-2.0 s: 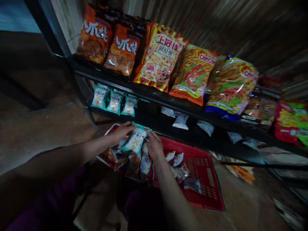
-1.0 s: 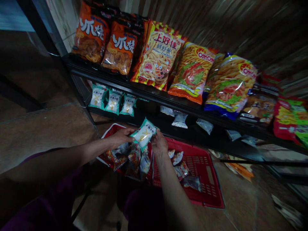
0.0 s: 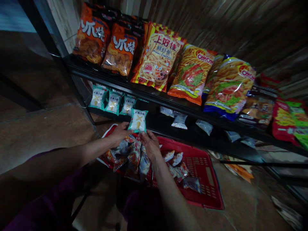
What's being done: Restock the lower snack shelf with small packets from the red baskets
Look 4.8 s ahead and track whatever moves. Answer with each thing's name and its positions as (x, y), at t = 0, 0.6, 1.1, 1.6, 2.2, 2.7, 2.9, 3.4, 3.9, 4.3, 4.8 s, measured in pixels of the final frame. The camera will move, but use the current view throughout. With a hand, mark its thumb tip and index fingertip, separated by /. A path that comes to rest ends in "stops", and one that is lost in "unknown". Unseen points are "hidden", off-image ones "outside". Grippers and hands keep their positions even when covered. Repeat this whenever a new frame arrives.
small teal and white snack packet: (138, 121) (136, 123) (136, 123) (136, 123) (134, 122) (135, 122) (135, 122) (135, 124) (134, 126) stops
left hand: (135, 131)/(133, 125) (136, 125)/(138, 123) (136, 125)/(138, 122) (135, 126)/(138, 123) (134, 125)/(136, 122) (135, 125)/(136, 122) (135, 126)/(136, 123) (135, 125)/(135, 124) (127, 117)/(128, 119) (126, 117)/(125, 118) (126, 117)/(126, 117)
right hand: (142, 132)/(144, 130) (142, 133)/(143, 128) (142, 133)/(143, 129) (142, 133)/(143, 129) (140, 132)/(141, 128) (140, 133)/(142, 128) (141, 134)/(142, 128) (140, 134)/(141, 128) (141, 136)/(142, 129) (140, 136)/(141, 130) (139, 138)/(140, 133)

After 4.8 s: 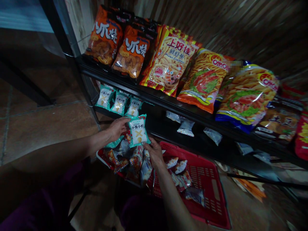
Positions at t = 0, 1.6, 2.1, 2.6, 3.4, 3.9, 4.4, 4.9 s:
small teal and white snack packet: (138, 131) (140, 129) (139, 129) (141, 132) (144, 133) (143, 134) (140, 138) (136, 137)
right hand: (143, 142)/(143, 137) (150, 140)/(153, 141) (150, 140)/(150, 140) (151, 139)/(152, 140) (156, 139)/(158, 138) (153, 139)/(155, 138) (148, 144)/(149, 143) (142, 150)/(137, 149)

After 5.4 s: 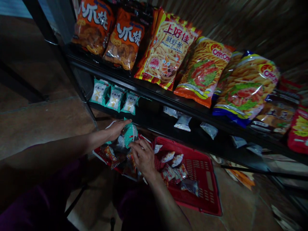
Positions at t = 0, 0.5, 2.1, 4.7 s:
small teal and white snack packet: (130, 133) (133, 132) (133, 120) (133, 126)
left hand: (133, 121)/(131, 124) (136, 122)/(135, 125) (131, 114)/(127, 111) (132, 116)/(130, 115)
right hand: (134, 148)/(128, 146) (132, 146)/(126, 144) (137, 131)/(138, 134) (133, 140)/(137, 142)

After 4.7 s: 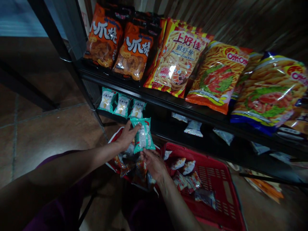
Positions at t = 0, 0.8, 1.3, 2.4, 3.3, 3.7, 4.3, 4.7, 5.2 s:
small teal and white snack packet: (143, 135) (143, 135) (143, 135) (145, 135) (151, 131) (152, 132) (150, 132) (148, 129) (148, 129)
left hand: (141, 124)/(139, 122) (139, 122)/(138, 124) (138, 122)/(137, 122) (141, 119)/(141, 122) (149, 146)/(149, 138) (149, 144)/(148, 139) (142, 145)/(144, 139) stops
right hand: (144, 149)/(147, 151) (144, 150)/(148, 152) (144, 148)/(147, 150) (146, 148)/(150, 150) (148, 146)/(151, 147) (146, 147)/(150, 146) (146, 147)/(147, 145) (151, 146)/(151, 144) (150, 143)/(150, 142)

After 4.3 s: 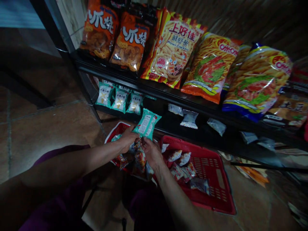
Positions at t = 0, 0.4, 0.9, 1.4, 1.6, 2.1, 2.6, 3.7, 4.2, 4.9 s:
small teal and white snack packet: (147, 124) (146, 121) (146, 121) (146, 122) (141, 125) (137, 130) (137, 130) (143, 127) stops
left hand: (140, 137)/(142, 131) (140, 135)/(141, 130) (139, 136)/(141, 129) (135, 128)/(135, 117) (132, 116)/(133, 109) (134, 116)/(136, 120) (134, 115)/(134, 118) (137, 115)/(138, 117) stops
right hand: (144, 138)/(145, 137) (149, 136)/(148, 135) (148, 134)/(148, 133) (149, 134)/(149, 130) (146, 136)/(147, 131) (143, 140)/(143, 134) (146, 137)/(144, 134) (154, 134)/(156, 129) (152, 135)/(157, 130) (150, 139)/(147, 137)

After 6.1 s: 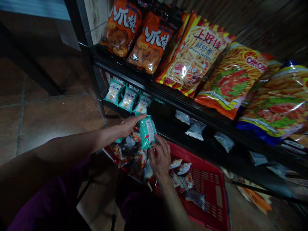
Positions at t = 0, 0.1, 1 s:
left hand: (147, 115)/(147, 121) (148, 113)/(149, 121) (146, 118)/(144, 111)
right hand: (151, 147)/(149, 146) (153, 147)/(152, 146) (155, 142)/(156, 139)

